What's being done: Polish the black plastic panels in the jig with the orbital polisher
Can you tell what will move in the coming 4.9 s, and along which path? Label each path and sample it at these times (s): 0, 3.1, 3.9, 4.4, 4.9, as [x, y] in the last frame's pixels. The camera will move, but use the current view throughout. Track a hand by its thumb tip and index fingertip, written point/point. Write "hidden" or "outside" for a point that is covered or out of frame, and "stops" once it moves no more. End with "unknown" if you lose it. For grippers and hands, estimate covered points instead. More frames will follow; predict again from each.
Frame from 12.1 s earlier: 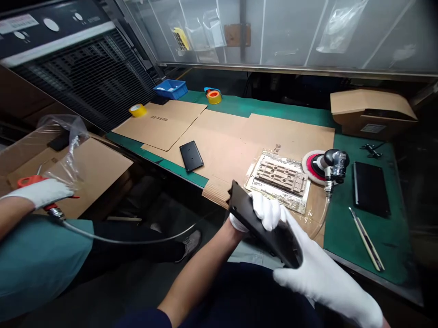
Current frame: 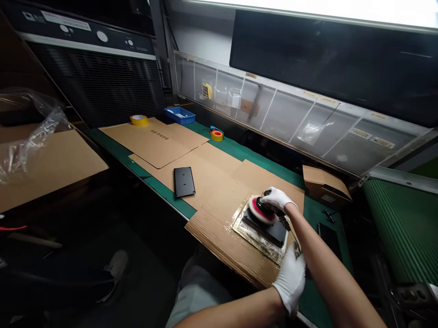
orbital polisher with red and white pad: [264, 209] [261, 229] [262, 216] [273, 221] [271, 234]
left hand: [313, 250]/[307, 239] [295, 253]/[292, 255] [297, 249]/[295, 244] [316, 272]/[307, 258] [313, 263]/[308, 257]
right hand: [264, 202]/[266, 196] [262, 223]/[264, 214] [262, 208]/[265, 205] [273, 219]/[277, 216] [274, 228]/[276, 218]

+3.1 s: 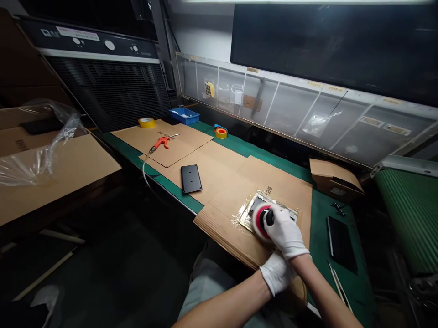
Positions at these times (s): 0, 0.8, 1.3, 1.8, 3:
orbital polisher with red and white pad: [267, 221] [268, 209] [279, 214] [276, 226] [259, 202]
left hand: [301, 243]/[299, 245] [303, 239]/[302, 235] [323, 261]/[315, 248] [320, 253]/[315, 247] [298, 226]/[292, 213]
right hand: [268, 215]/[271, 207] [268, 201]/[271, 198] [279, 212]/[284, 208] [280, 221]/[283, 211] [257, 193]/[260, 187]

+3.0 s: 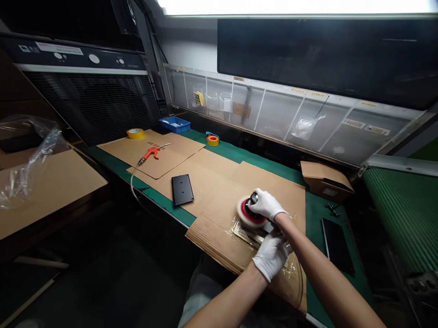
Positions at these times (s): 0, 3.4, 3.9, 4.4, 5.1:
black plastic panel: hidden [259, 200] [243, 249] [250, 273] outside
orbital polisher with red and white pad: [253, 210] [311, 217] stops
metal utility knife: [335, 284] [335, 284] [335, 284] [348, 291] [294, 312]
left hand: [292, 234]/[286, 220] [270, 212]/[268, 189] [249, 251]/[253, 241] [244, 274]/[265, 264] outside
right hand: [251, 201]/[254, 195] [273, 223]/[290, 187] unknown

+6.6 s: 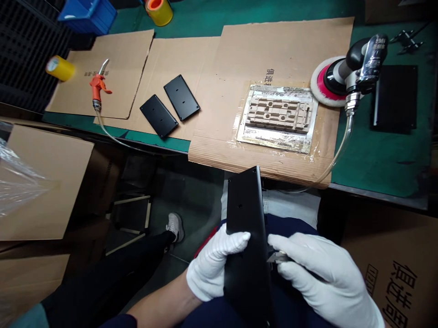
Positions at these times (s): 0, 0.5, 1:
black plastic panel: [246, 244] [248, 244] [259, 104]
metal utility knife: [286, 259] [353, 229] outside
left hand: [252, 237]/[254, 232] [250, 234]/[252, 229] [261, 104]/[259, 82]

